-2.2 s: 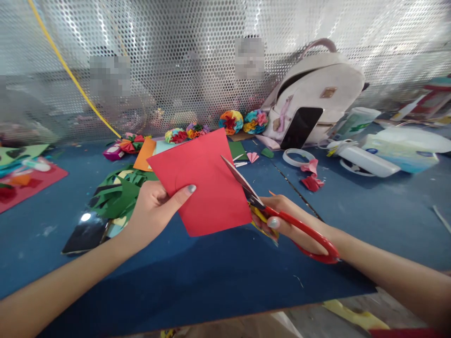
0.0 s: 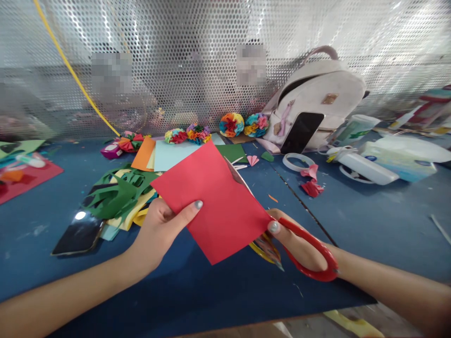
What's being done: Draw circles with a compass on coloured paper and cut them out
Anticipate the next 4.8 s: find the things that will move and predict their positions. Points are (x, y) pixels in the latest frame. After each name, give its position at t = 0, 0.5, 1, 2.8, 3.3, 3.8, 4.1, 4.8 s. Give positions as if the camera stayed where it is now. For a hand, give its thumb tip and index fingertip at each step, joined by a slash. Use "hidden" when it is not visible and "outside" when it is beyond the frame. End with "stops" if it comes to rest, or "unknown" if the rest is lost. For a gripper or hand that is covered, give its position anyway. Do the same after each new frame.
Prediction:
red paper sheet: (212, 201) (211, 201) (209, 201) (210, 208) (213, 211) (212, 212) (210, 212) (207, 213)
left hand: (203, 200)/(207, 199) (200, 199)/(205, 201) (199, 199)/(205, 196) (200, 201)/(188, 223) (200, 203)/(183, 230) (200, 203)/(190, 228) (196, 202)/(184, 228) (195, 200)/(187, 224)

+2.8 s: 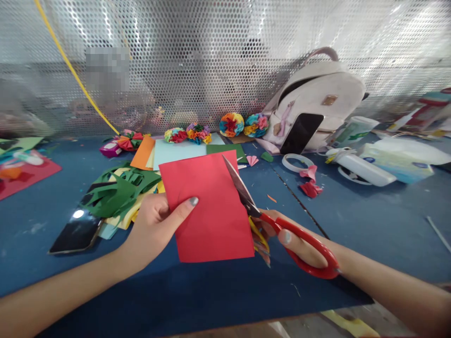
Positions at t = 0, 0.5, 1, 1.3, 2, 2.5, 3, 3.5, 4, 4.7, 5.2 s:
red paper sheet: (209, 207) (212, 211) (211, 211) (209, 212) (206, 212) (203, 213) (200, 212) (204, 203) (209, 213) (208, 215) (204, 217)
left hand: (199, 200)/(187, 222) (200, 202)/(182, 229) (199, 202)/(189, 227) (196, 201)/(183, 227) (194, 199)/(186, 223) (194, 195)/(174, 225) (190, 194)/(181, 219) (189, 183)/(192, 200) (194, 193)/(186, 221) (193, 193)/(181, 222) (192, 195)/(172, 223)
right hand: (282, 235)/(271, 247) (273, 232)/(262, 246) (272, 229)/(275, 251) (272, 233)/(277, 252) (274, 235)/(274, 242) (270, 233)/(269, 241) (271, 236)/(271, 239) (305, 247)/(261, 241) (291, 245)/(267, 246) (289, 244)/(273, 242) (288, 240)/(278, 242)

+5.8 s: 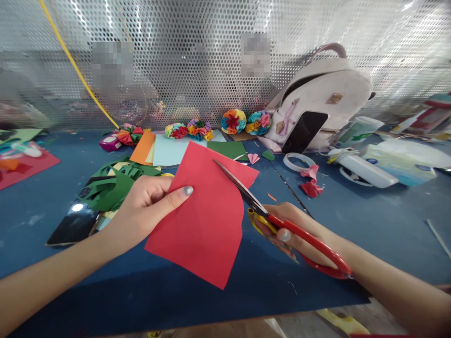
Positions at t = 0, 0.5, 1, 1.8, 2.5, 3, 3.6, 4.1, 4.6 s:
red paper sheet: (200, 214) (195, 216) (193, 216) (209, 213) hidden hidden (195, 217) (190, 220) (200, 186)
scissors with red and yellow handles: (269, 218) (271, 217) (270, 217) (273, 215) (273, 217) (273, 217) (270, 219) (269, 220) (267, 206)
left hand: (193, 189)/(194, 209) (194, 192)/(184, 211) (193, 193)/(186, 211) (201, 196)/(194, 213) unknown
right hand: (278, 236)/(276, 238) (273, 236)/(276, 239) (275, 235)/(278, 237) (311, 248)/(270, 247) (291, 240)/(275, 240) (287, 238)/(272, 240) (275, 241)/(276, 237) (275, 240)/(278, 240) (269, 221)/(269, 225)

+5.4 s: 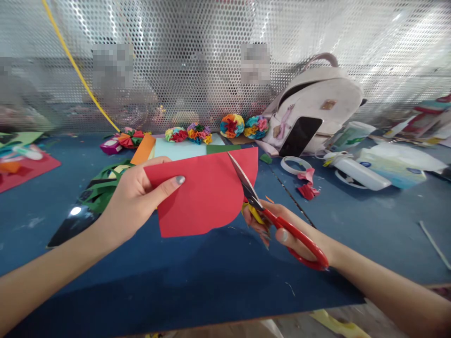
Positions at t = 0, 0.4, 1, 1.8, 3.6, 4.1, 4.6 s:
red paper sheet: (200, 193) (200, 194) (201, 196) (197, 196) (199, 211) stops
right hand: (277, 236)/(259, 232) (279, 234)/(264, 232) (277, 230)/(268, 233) (274, 232)/(274, 237) (283, 247)/(259, 240) (277, 242)/(267, 240) (274, 238)/(266, 237)

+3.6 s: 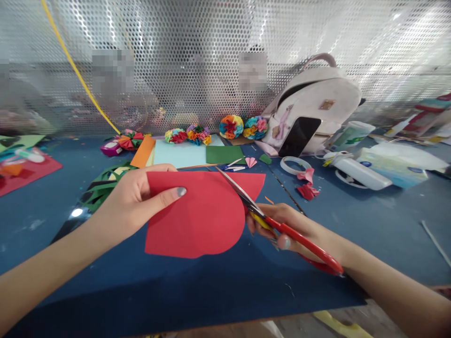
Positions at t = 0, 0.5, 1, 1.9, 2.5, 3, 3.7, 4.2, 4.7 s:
red paper sheet: (197, 212) (198, 209) (198, 209) (193, 209) (187, 211) (182, 213) (197, 175) (202, 188) (204, 191)
scissors with red and yellow handles: (267, 220) (265, 218) (265, 217) (264, 218) (263, 221) (262, 223) (265, 206) (266, 211) (268, 213)
left hand: (189, 189)/(180, 195) (189, 187)/(180, 194) (190, 188)/(179, 195) (187, 187)/(185, 187) (184, 191)/(182, 195) (184, 192)/(182, 195) (184, 173)/(189, 168) (191, 187)/(190, 191) (194, 190)/(192, 194)
right hand: (281, 247)/(258, 240) (274, 242)/(266, 241) (272, 239)/(265, 237) (266, 235)/(269, 237) (264, 238)/(273, 242) (259, 240)/(275, 245) (265, 214)/(268, 228) (282, 234)/(265, 233) (278, 228)/(276, 235)

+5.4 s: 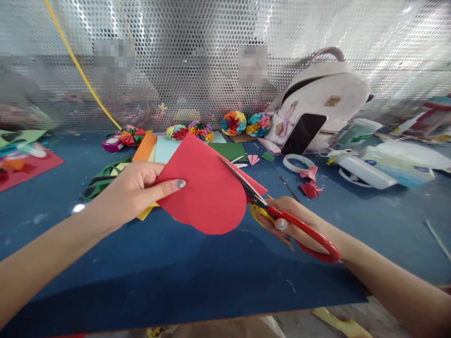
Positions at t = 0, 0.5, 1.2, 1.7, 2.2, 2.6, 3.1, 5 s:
red paper sheet: (204, 187) (197, 189) (200, 190) (187, 168) (197, 189) (199, 192) (199, 191) (187, 199)
scissors with red and yellow handles: (271, 209) (268, 211) (268, 218) (270, 208) (267, 212) (265, 215) (264, 217) (263, 224)
left hand: (190, 183)/(189, 189) (183, 182)/(182, 192) (183, 175)/(186, 187) (164, 165)/(146, 188) (182, 175)/(181, 189) (187, 180)/(184, 192) (185, 179)/(179, 194) (179, 186)/(165, 198)
right hand: (275, 225)/(275, 228) (274, 228)/(276, 231) (282, 244)/(273, 239) (292, 225)/(265, 239) unknown

